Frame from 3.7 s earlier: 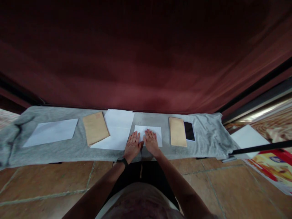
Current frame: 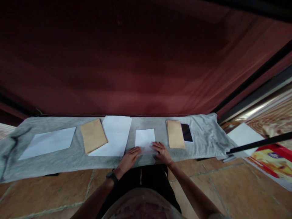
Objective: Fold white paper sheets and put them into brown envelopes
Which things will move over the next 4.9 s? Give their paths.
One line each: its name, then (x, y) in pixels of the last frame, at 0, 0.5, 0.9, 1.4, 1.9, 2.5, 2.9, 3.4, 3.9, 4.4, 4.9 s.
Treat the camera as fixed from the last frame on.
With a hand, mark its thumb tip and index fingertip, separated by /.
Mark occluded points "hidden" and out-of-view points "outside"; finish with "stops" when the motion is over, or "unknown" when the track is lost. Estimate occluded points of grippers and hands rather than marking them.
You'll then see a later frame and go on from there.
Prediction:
left hand: (139, 157)/(142, 152) (149, 144)/(151, 137) (133, 149)/(140, 144) (137, 145)/(138, 141) (138, 143)/(135, 136) (138, 142)/(136, 138) (149, 145)/(148, 138) (143, 144)/(141, 136) (142, 145)/(141, 137) (148, 143)/(149, 135) (144, 141)/(142, 134)
right hand: (157, 154)/(151, 147) (154, 157)/(150, 148) (156, 155)/(151, 147) (155, 144)/(153, 142) (154, 142)/(155, 137) (145, 145)/(145, 138) (148, 147)/(147, 137) (155, 145)/(156, 137) (145, 141)/(144, 135) (151, 141)/(152, 134) (150, 141)/(153, 134)

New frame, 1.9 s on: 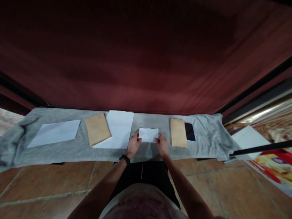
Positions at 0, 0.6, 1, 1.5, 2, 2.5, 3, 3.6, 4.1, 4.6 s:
left hand: (140, 139)/(138, 132) (141, 138)/(139, 133) (151, 142)/(151, 134) (146, 140)/(144, 132) (145, 140)/(144, 133) (151, 139)/(151, 132) (147, 137)/(145, 130) (149, 149)/(150, 141) (145, 148)/(145, 140) (140, 144)/(146, 140)
right hand: (157, 139)/(158, 134) (148, 141)/(148, 134) (150, 143)/(149, 134) (158, 142)/(159, 135) (148, 137)/(147, 132) (154, 138)/(155, 131) (153, 137)/(156, 131) (153, 137)/(155, 131) (151, 147)/(154, 139) (152, 147)/(156, 139)

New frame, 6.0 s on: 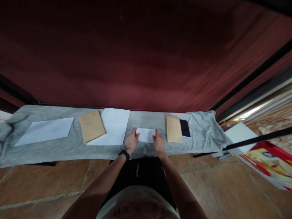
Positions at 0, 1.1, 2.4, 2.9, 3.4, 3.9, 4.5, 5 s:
left hand: (138, 134)/(135, 130) (143, 137)/(140, 129) (140, 135)/(139, 131) (142, 136)/(138, 130) (138, 133)/(139, 125) (147, 138)/(148, 131) (146, 138)/(143, 131) (156, 137)/(156, 131)
right hand: (155, 136)/(155, 131) (148, 137)/(153, 131) (146, 143)/(146, 135) (154, 134)/(151, 132) (156, 139)/(156, 134) (149, 137)/(150, 131) (150, 142)/(152, 134) (155, 143)/(152, 139)

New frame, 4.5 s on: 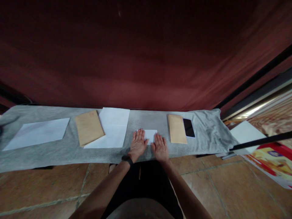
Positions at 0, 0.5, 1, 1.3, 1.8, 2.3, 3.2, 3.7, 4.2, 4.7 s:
left hand: (148, 140)/(145, 132) (159, 138)/(159, 131) (157, 147)/(159, 140) (157, 143)/(157, 135) (151, 143)/(152, 135) (149, 140)/(145, 131) (154, 156)/(156, 146) (154, 149)/(155, 141) (153, 138)/(152, 131) (143, 136)/(142, 129)
right hand: (153, 144)/(155, 135) (158, 145)/(155, 141) (160, 145)/(157, 146) (161, 143)/(158, 140) (154, 140)/(152, 134) (153, 139)/(155, 131) (159, 140)/(156, 135) stops

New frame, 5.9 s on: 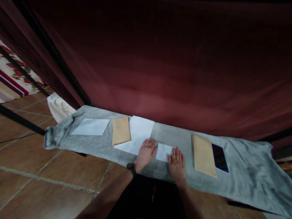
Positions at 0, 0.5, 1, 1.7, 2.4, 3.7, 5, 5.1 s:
brown envelope: (121, 131) (121, 130) (114, 131) (145, 141) (161, 153) (161, 170) (162, 176) (163, 176)
left hand: (154, 148)/(155, 142) (118, 137)/(114, 137) (114, 138)/(110, 140) (152, 154)/(147, 155) (159, 170)/(161, 156) (159, 180)/(171, 166) (157, 186)/(174, 174) (158, 186)/(174, 173)

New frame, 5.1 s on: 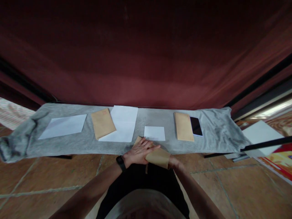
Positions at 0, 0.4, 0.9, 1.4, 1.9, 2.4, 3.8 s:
brown envelope: (150, 153) (146, 147) (130, 131) (129, 128) stops
left hand: (147, 161)/(159, 147) (142, 154)/(149, 138) (128, 141)/(131, 124) (129, 137)/(132, 121) (140, 148)/(141, 139) (142, 147)/(142, 141) (157, 141)/(158, 132)

